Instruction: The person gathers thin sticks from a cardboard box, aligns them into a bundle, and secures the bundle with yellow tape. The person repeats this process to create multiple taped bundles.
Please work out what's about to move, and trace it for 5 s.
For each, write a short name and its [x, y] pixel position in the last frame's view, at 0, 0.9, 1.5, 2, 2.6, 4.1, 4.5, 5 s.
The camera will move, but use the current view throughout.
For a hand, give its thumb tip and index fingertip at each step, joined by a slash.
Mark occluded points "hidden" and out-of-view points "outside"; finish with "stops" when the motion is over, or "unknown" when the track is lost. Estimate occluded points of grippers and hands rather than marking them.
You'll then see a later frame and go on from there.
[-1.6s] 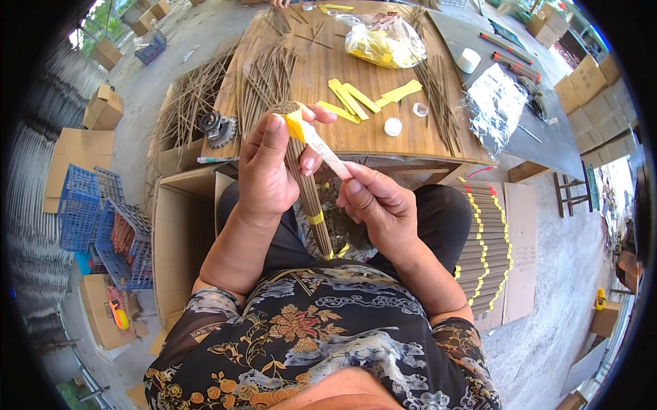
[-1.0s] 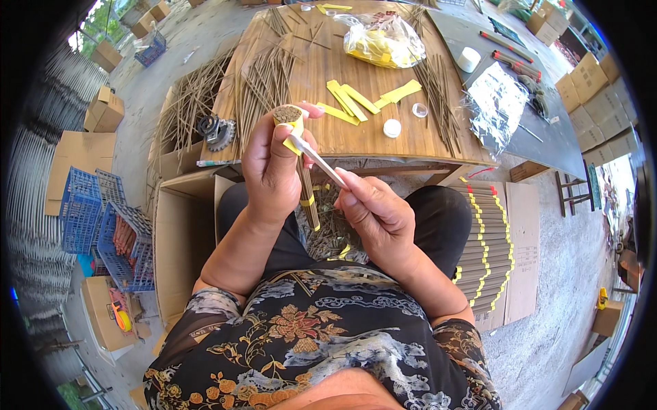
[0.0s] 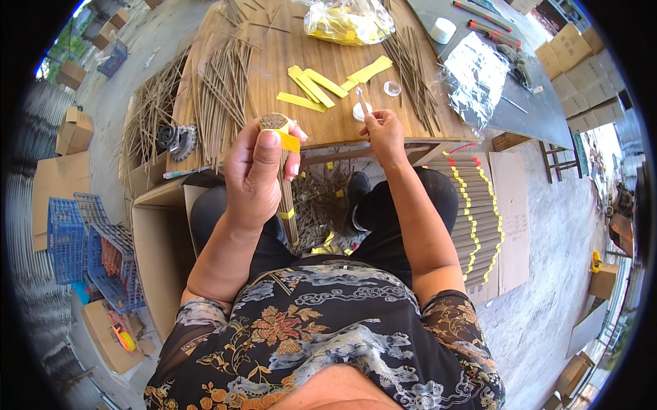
stick bundle with yellow bands: [286, 202] [285, 275] [285, 278] [289, 279] [247, 163] [507, 234] [470, 267] hidden
left hand: [267, 133]/[294, 131] [248, 213]/[310, 181] [231, 212]/[320, 186] [238, 200]/[324, 180] [125, 89]/[163, 62] [381, 180]/[382, 165] [352, 164]/[350, 156] [352, 167]/[346, 160]
right hand: [367, 115]/[369, 119] [288, 222]/[277, 174] [296, 211]/[289, 174] [289, 210]/[277, 168] [290, 221]/[287, 199] [489, 234]/[486, 232] [456, 261]/[454, 266] [450, 255]/[452, 261]

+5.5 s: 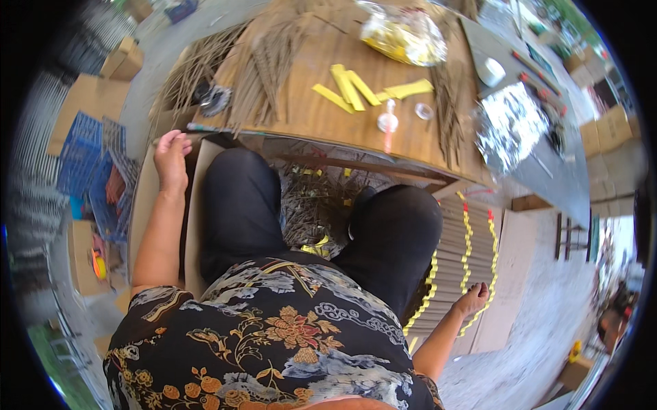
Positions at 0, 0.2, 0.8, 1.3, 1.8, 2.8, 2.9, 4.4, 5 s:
left hand: [180, 135]/[181, 130] [177, 190]/[179, 189] [224, 240]/[223, 239] [226, 238]/[227, 235] [228, 234]/[225, 229] [229, 233]/[230, 232] [229, 232]/[230, 232] [225, 232]/[226, 231] [181, 221]/[184, 214]
right hand: [479, 284]/[482, 281] [481, 236]/[484, 231] [485, 197]/[488, 191] [486, 199]/[486, 192] [482, 197]/[480, 192] [480, 195]/[477, 191] [479, 195]/[477, 191] [488, 200]/[486, 195] [463, 188]/[458, 182]

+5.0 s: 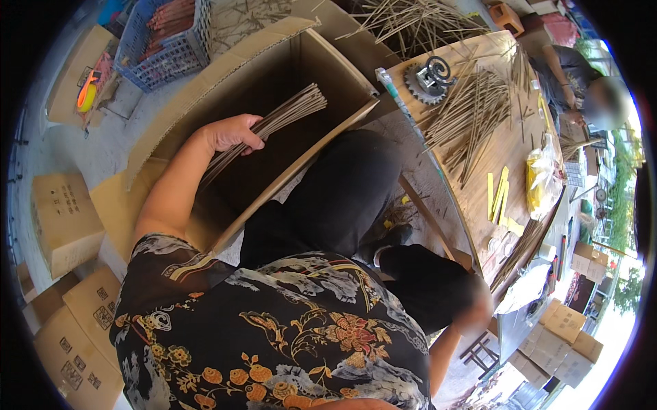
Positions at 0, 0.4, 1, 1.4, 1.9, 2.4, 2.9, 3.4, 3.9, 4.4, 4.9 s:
bunch of thin brown sticks: [263, 129] [350, 99] [569, 180] [549, 168] [496, 84] [485, 119] [492, 160] [489, 167] [486, 163] [486, 166] [492, 174]
left hand: [262, 147]/[267, 138] [405, 53]/[419, 45] [595, 225]/[599, 207] [563, 213]/[571, 197] [537, 24]/[516, 20] [507, 71]/[493, 73] [509, 133]/[524, 124] [500, 139]/[521, 142] [510, 143]/[513, 139] [507, 141]/[511, 137] [502, 142]/[518, 149]
right hand: [480, 304]/[480, 298] [501, 259]/[500, 249] [507, 189]/[511, 184] [491, 183]/[491, 180] [469, 197]/[469, 187] [473, 191]/[470, 177] [476, 216]/[458, 204] [476, 217]/[457, 209] [460, 216]/[449, 207] [458, 220]/[450, 212] [475, 227]/[460, 212]

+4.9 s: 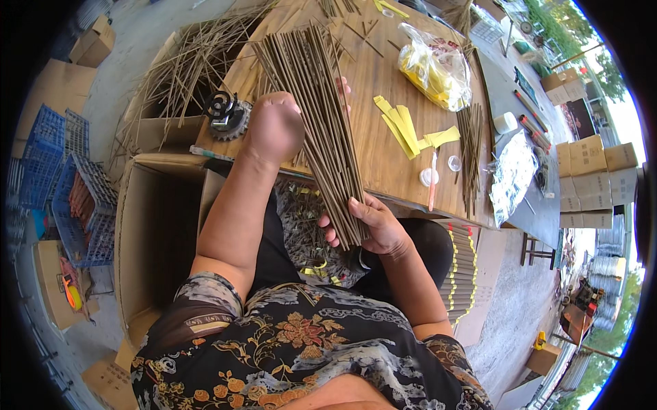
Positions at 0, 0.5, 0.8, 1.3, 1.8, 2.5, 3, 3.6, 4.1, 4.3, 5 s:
bunch of thin brown sticks: [323, 138] [320, 144] [317, 137] [319, 140] [306, 192] [299, 237] [237, 222] [211, 221] [219, 214] [206, 208] [198, 198]
left hand: [294, 107]/[340, 83] [313, 86]/[329, 84] [305, 82]/[316, 84] [309, 80]/[316, 83] [273, 125]/[282, 124] [277, 173]/[290, 171] [197, 181]/[206, 176] [181, 190]/[193, 181] [209, 198]/[216, 191] [203, 192]/[210, 187] [158, 171]/[167, 165]
right hand: [354, 199]/[331, 197] [346, 199]/[326, 199] [354, 193]/[339, 197] [368, 223]/[368, 226] [389, 262]/[385, 249] [355, 284]/[356, 275] [341, 202]/[340, 184] [288, 252]/[289, 241] [295, 239]/[302, 238] [293, 242]/[301, 239] [362, 228]/[370, 232]

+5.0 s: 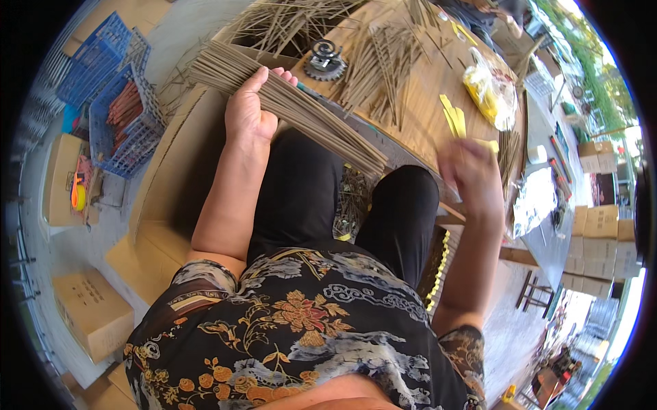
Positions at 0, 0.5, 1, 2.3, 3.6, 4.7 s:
bunch of thin brown sticks: [289, 105] [332, 131] [360, 147] [458, 58] [487, 98] [488, 102]
left hand: [267, 66]/[274, 68] [306, 67]/[323, 69] [356, 100]/[375, 98] [505, 97]/[509, 73] [511, 96]/[503, 89] [517, 103]/[509, 93]
right hand: [441, 147]/[441, 160] [343, 192]/[337, 194] [371, 204]/[358, 196] [414, 139]/[420, 126] [534, 109]/[543, 90] [543, 75]/[546, 77]

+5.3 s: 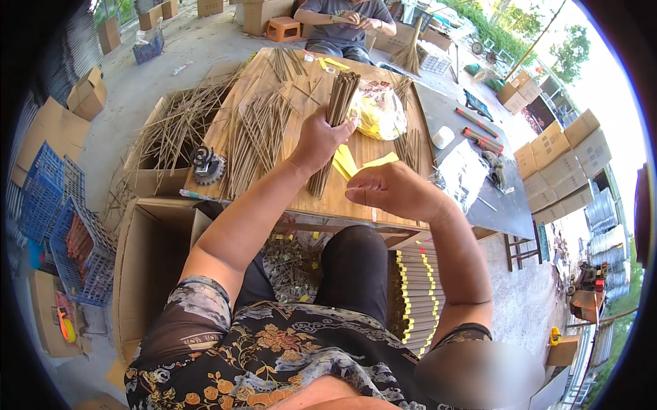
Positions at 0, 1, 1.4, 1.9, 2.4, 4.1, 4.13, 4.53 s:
bunch of thin brown sticks: [332, 131] [290, 199] [294, 203] [291, 209] [290, 218] [269, 271] [273, 275] [259, 270]
left hand: [355, 121]/[349, 119] [295, 142]/[294, 148] [299, 146]/[297, 154] [290, 151]/[291, 157] [286, 151]/[286, 158] [232, 181]/[236, 191] [230, 180]/[235, 192] [204, 167]/[213, 178]
right hand: [354, 195]/[357, 188] [286, 240]/[292, 244] [287, 247]/[296, 247] [285, 251]/[290, 249] [283, 260]/[294, 262] [276, 308]/[290, 308] [277, 312]/[290, 312] [264, 308]/[278, 305]

